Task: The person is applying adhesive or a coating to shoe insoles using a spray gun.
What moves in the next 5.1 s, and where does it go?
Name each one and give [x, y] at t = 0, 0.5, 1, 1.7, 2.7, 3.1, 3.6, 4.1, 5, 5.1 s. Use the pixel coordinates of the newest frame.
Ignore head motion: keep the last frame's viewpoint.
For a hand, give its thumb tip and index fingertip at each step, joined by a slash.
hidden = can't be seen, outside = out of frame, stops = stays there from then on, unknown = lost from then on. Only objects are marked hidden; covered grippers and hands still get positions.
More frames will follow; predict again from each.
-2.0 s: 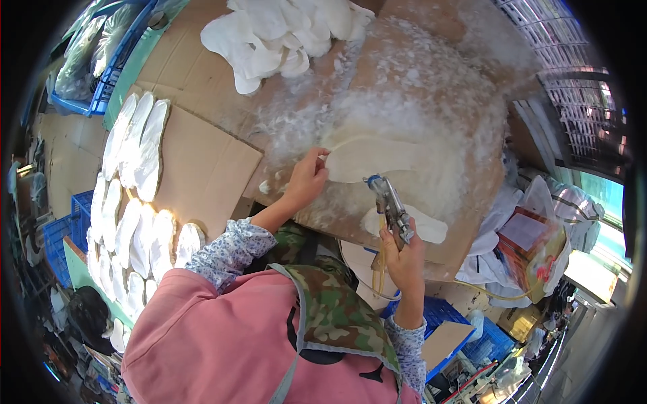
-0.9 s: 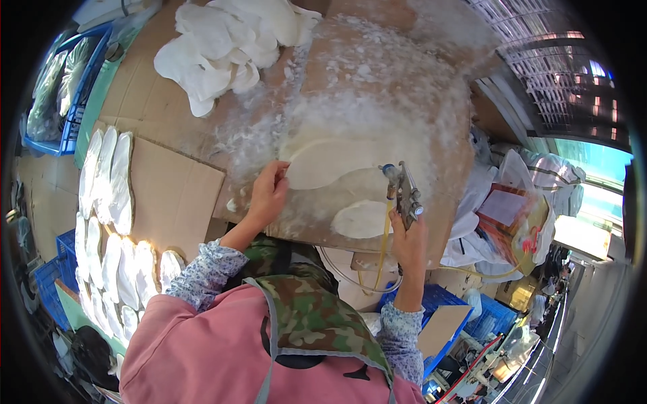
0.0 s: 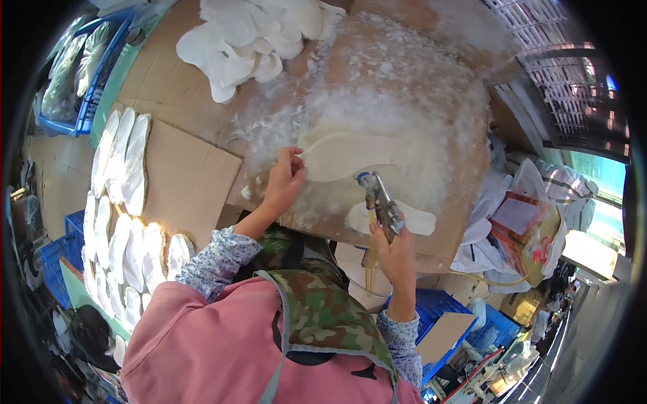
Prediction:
metal spray gun: [383, 204] [380, 210] [438, 215] [402, 196] [418, 248] [382, 268] [388, 261] [415, 260] [439, 266] [440, 267]
white insole: [354, 156] [355, 156] [364, 161] [169, 170] [157, 169] stops
left hand: [301, 170]/[298, 153] [304, 171]/[302, 157] [341, 165]/[345, 146] [167, 222]/[162, 217] [275, 191]/[277, 184] [344, 213]/[348, 201] [342, 212]/[344, 201] stops
right hand: [374, 227]/[382, 217] [373, 232]/[380, 222] [417, 238]/[423, 227] [393, 225]/[393, 212] [405, 267]/[406, 258] [372, 288]/[379, 277] [379, 279]/[387, 269] [402, 276]/[409, 270] [424, 279]/[429, 275] [424, 280]/[430, 276]

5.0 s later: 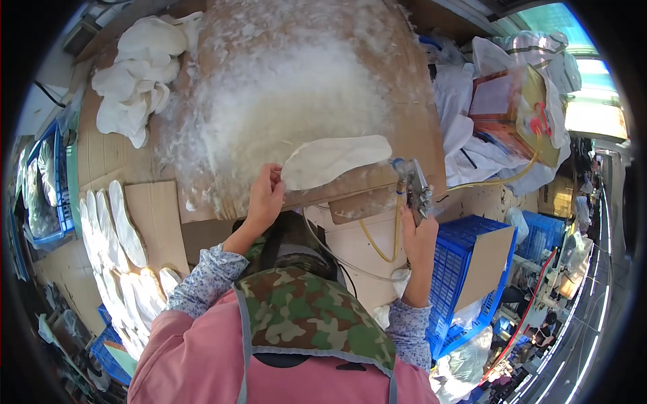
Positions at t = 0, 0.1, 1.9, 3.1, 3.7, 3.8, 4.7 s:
metal spray gun: [416, 186] [418, 188] [352, 121] [323, 126] [361, 155] [367, 163] [439, 220]
white insole: [335, 160] [336, 160] [153, 223] [136, 232] hidden hidden [142, 225]
left hand: [280, 183]/[279, 170] [280, 183]/[280, 170] [188, 213]/[176, 200] [172, 240]/[165, 230] [99, 87]/[93, 84] [99, 71]/[91, 74] [294, 100]/[286, 76]
right hand: [403, 209]/[410, 202] [405, 210]/[412, 203] [362, 159]/[357, 141] [329, 158]/[329, 146] [355, 185]/[357, 186] [359, 192]/[364, 204] [422, 244]/[427, 227]

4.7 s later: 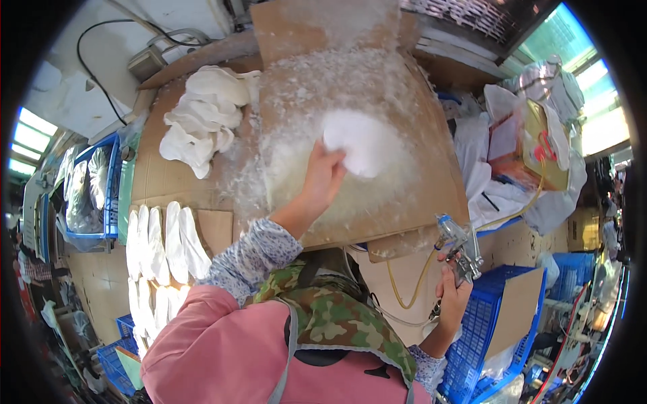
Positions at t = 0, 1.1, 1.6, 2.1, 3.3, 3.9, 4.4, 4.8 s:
metal spray gun: [460, 246] [443, 259] [383, 237] [389, 228] [385, 216] [447, 217] [440, 225] [443, 236]
white insole: [362, 142] [373, 183] [360, 181] [361, 179] [360, 178] [369, 174] [380, 177] [397, 173]
left hand: [343, 152]/[337, 134] [341, 202]/[340, 191] [323, 204]/[320, 189] [325, 201]/[319, 188] [321, 203]/[317, 190] [382, 224]/[397, 207] [394, 225]/[403, 208] [400, 186]/[404, 181]
right hand: [446, 268]/[450, 254] [429, 280]/[434, 266] [382, 261]/[381, 251] [383, 255]/[385, 245] [382, 239]/[388, 229] [433, 237]/[434, 230] [430, 243]/[431, 235] [429, 255]/[429, 250]

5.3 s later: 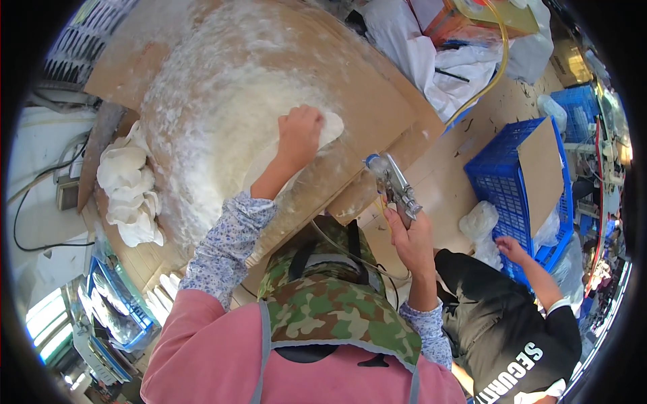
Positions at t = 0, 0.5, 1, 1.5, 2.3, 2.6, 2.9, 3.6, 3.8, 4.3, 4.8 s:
metal spray gun: [394, 186] [403, 160] [406, 103] [379, 76] [384, 82] stops
white insole: [288, 154] [312, 151] [296, 149] [266, 161] [266, 161] [266, 161] [266, 161] [282, 155] stops
left hand: [319, 123]/[317, 121] [305, 114]/[305, 112] [323, 138]/[330, 133] [279, 115]/[283, 109] [307, 134]/[306, 112] [295, 159]/[305, 132] [272, 169]/[276, 139] [325, 173]/[327, 153] [322, 179]/[327, 159] [319, 181]/[327, 167] [321, 176]/[325, 164]
right hand: [386, 214]/[391, 203] [393, 186]/[393, 179] [397, 126]/[397, 131] [378, 99]/[390, 95] [306, 126]/[301, 130] [327, 106]/[329, 109] [331, 86]/[327, 84] [353, 84]/[359, 82] [331, 108]/[333, 99] [359, 87]/[363, 82] [349, 110]/[353, 109]

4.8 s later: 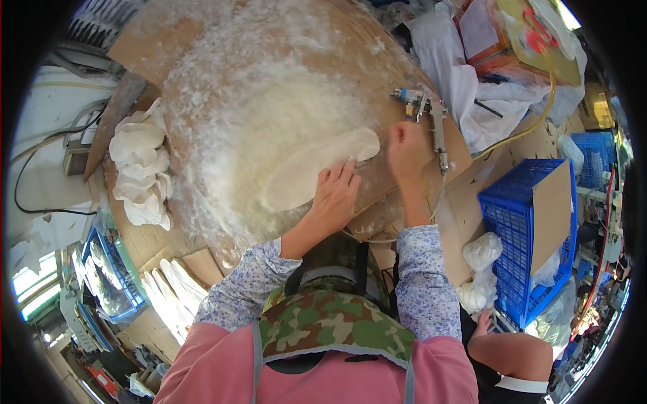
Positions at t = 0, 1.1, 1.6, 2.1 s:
left hand: [349, 192]/[355, 179] [334, 210]/[339, 214] [371, 271]/[376, 269] [398, 322]/[399, 322]
right hand: [388, 129]/[392, 129] [409, 160]/[405, 165] [394, 277]/[392, 265] [405, 322]/[405, 314]

